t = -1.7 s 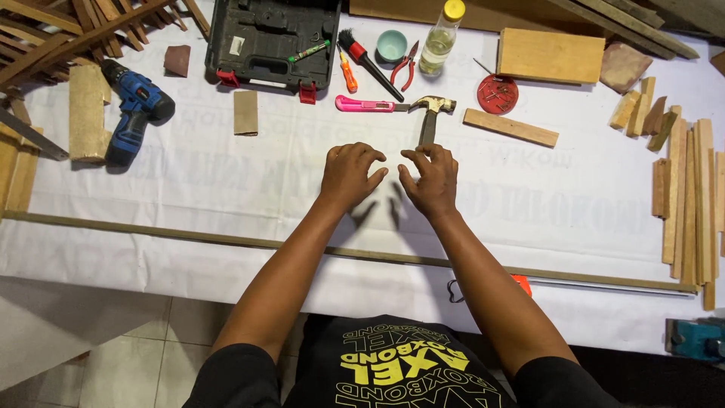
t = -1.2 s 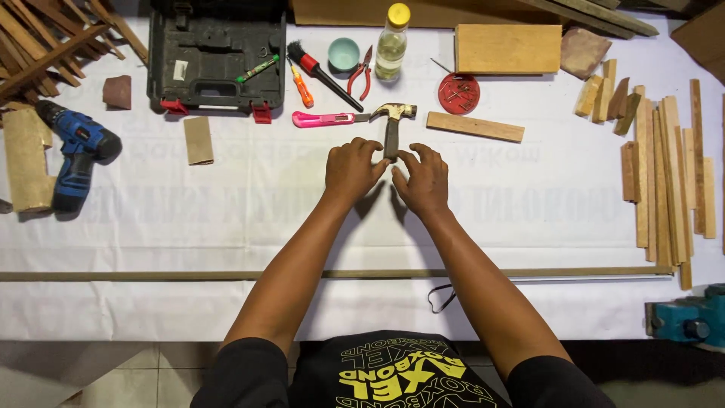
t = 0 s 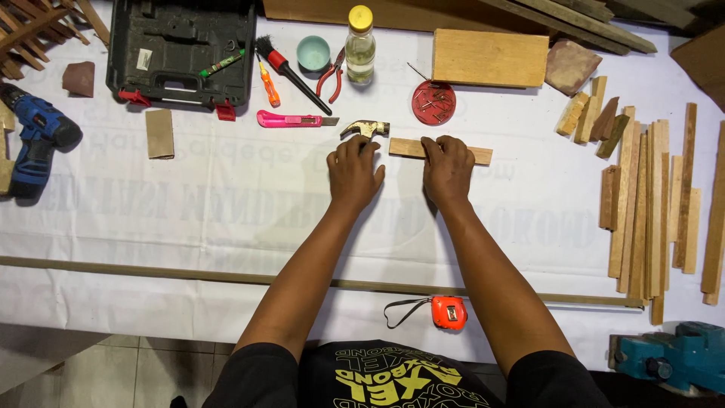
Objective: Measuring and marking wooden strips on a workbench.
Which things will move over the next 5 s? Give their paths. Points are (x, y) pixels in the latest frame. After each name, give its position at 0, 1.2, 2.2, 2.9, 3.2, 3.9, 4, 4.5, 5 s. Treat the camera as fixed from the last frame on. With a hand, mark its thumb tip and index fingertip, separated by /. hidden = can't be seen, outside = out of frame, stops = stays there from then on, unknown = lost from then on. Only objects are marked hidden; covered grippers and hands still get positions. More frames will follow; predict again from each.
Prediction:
left hand: (382, 168)/(375, 145) (393, 177)/(392, 157) (257, 214)/(248, 193) (337, 216)/(335, 195) (393, 187)/(392, 165) (420, 165)/(420, 148) (421, 163)/(421, 145) (431, 171)/(430, 145) (476, 238)/(483, 216)
right hand: (427, 156)/(424, 139) (403, 175)/(405, 152) (262, 215)/(256, 192) (353, 218)/(357, 198) (424, 200)/(431, 179) (451, 170)/(452, 146) (452, 165)/(453, 143) (455, 170)/(460, 146) (483, 229)/(487, 209)

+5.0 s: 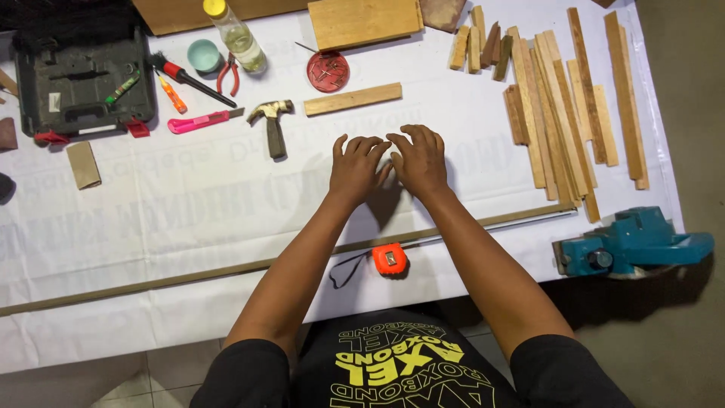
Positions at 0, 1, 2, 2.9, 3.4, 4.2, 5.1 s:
small white chalk piece: (231, 141) (231, 141) (231, 141) (230, 170) (229, 186) hidden (437, 240)
left hand: (388, 165)/(387, 142) (420, 277)/(407, 255) (202, 186)/(190, 168) (206, 181)/(205, 177) (228, 191)/(226, 188) (386, 252)/(382, 239) (400, 267)/(402, 247)
right hand: (394, 157)/(390, 136) (423, 258)/(421, 247) (210, 188)/(205, 173) (211, 178)/(214, 171) (232, 193)/(229, 184) (391, 243)/(387, 236) (435, 242)/(432, 235)

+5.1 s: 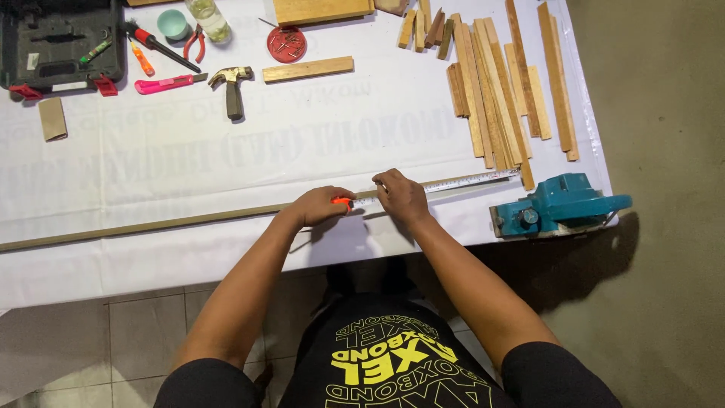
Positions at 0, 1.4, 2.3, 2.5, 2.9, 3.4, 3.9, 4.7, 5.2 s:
orange tape measure: (340, 204) (352, 198) (357, 195) (357, 195) (359, 193) (364, 192) (360, 190) stops
small white chalk piece: (379, 185) hidden hidden hidden (408, 168) (458, 173) (440, 178) stops
left hand: (345, 210)/(352, 198) (367, 192)/(357, 203) (366, 189)/(361, 192) (367, 192)/(362, 193) (368, 191)/(363, 192) (368, 193)/(366, 195) (359, 198)/(362, 194) (368, 188)/(363, 188) (369, 189)/(364, 189)
right hand: (378, 187)/(376, 181) (398, 173)/(396, 166) (397, 172)/(395, 165) (397, 171)/(395, 165) (407, 170)/(404, 164) (451, 174)/(451, 168) (439, 179)/(438, 175) (437, 181)/(436, 179) (440, 173)/(439, 171)

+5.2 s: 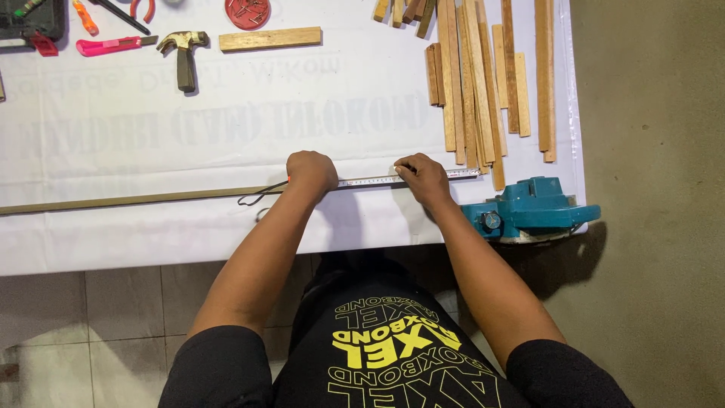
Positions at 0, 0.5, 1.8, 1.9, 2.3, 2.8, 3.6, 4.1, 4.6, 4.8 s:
orange tape measure: (312, 180) (307, 181) (214, 195) (215, 195) (218, 195) (225, 194) (219, 193) (219, 193) (215, 193) (212, 192)
small white chalk piece: (395, 168) (410, 156) hidden hidden hidden hidden (297, 176) (300, 182) (297, 175) (293, 175)
left hand: (323, 181)/(320, 180) (321, 182)/(313, 186) (226, 197)/(220, 199) (228, 196)/(221, 197) (224, 194)/(224, 196) (228, 195)/(228, 191) (227, 192)/(227, 190) (227, 191)/(228, 188) (223, 194)/(223, 192) (217, 193)/(219, 192)
right hand: (397, 168)/(398, 165) (406, 159)/(409, 155) (299, 172)/(302, 168) (297, 173)/(299, 168) (296, 172)/(299, 169) (295, 172)/(298, 168) (296, 176)/(299, 173) (298, 185)/(299, 181) (297, 175)/(299, 173) (289, 176)/(293, 173)

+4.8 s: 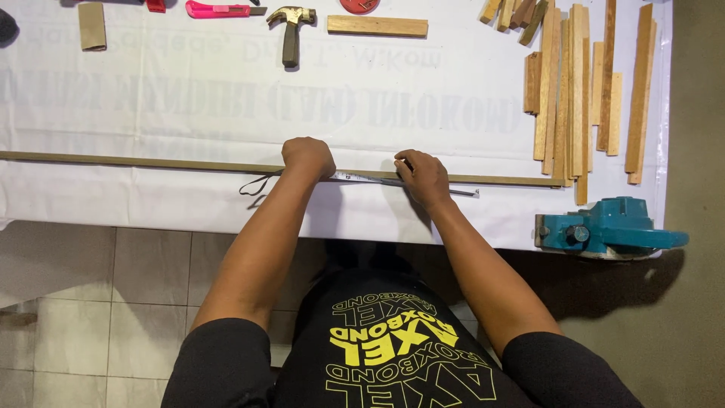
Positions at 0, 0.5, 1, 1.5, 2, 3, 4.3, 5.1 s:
orange tape measure: (312, 170) (265, 176) (223, 174) (218, 171) (226, 169) (221, 167) (216, 172) (224, 172)
small white chalk piece: (400, 162) (341, 162) (290, 162) (288, 162) (290, 162) (294, 170) (321, 155) (323, 152)
left hand: (318, 171)/(316, 170) (278, 182)/(260, 181) (226, 178)/(217, 178) (209, 177)/(212, 177) (221, 168)/(223, 167) (218, 170)/(221, 170) (227, 173)/(211, 175) (242, 172)/(226, 179)
right hand: (396, 162)/(399, 160) (337, 160)/(340, 157) (284, 162)/(289, 158) (282, 162)/(288, 158) (282, 162)/(287, 158) (291, 171)/(295, 169) (314, 153)/(322, 150) (315, 153)/(325, 150)

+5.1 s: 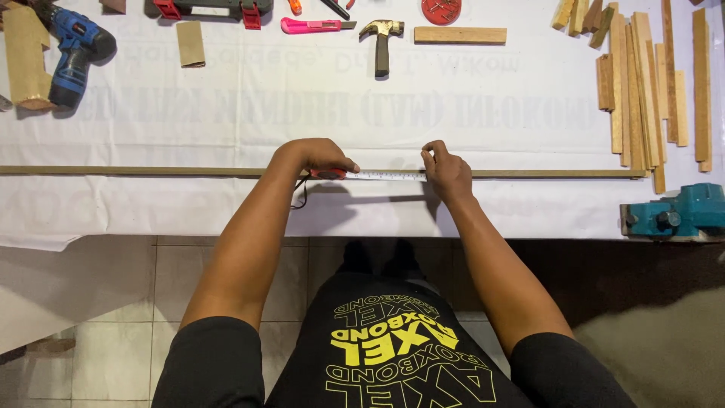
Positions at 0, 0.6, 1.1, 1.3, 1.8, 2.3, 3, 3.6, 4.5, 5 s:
orange tape measure: (326, 173) (359, 160) (373, 133) (351, 125) (311, 118) (307, 118) (300, 117) stops
small white chalk piece: (429, 153) (431, 128) (391, 132) (368, 125) (334, 126) (332, 126) (327, 74) (326, 65) (324, 52) hidden
left hand: (356, 172)/(336, 180) (385, 156)/(380, 160) (390, 140)/(381, 130) (371, 129)/(360, 118) (327, 126)/(323, 107) (329, 131)/(320, 118) (327, 80)/(324, 75) (325, 44)/(320, 38) (322, 59)/(316, 53) (321, 74)/(314, 68)
right hand: (423, 153)/(429, 151) (426, 127)/(428, 129) (392, 130)/(394, 129) (369, 128)/(372, 126) (336, 128)/(339, 125) (333, 127)/(337, 122) (330, 76)/(333, 70) (331, 47)/(331, 38) (331, 61)/(332, 50) (331, 81)/(333, 73)

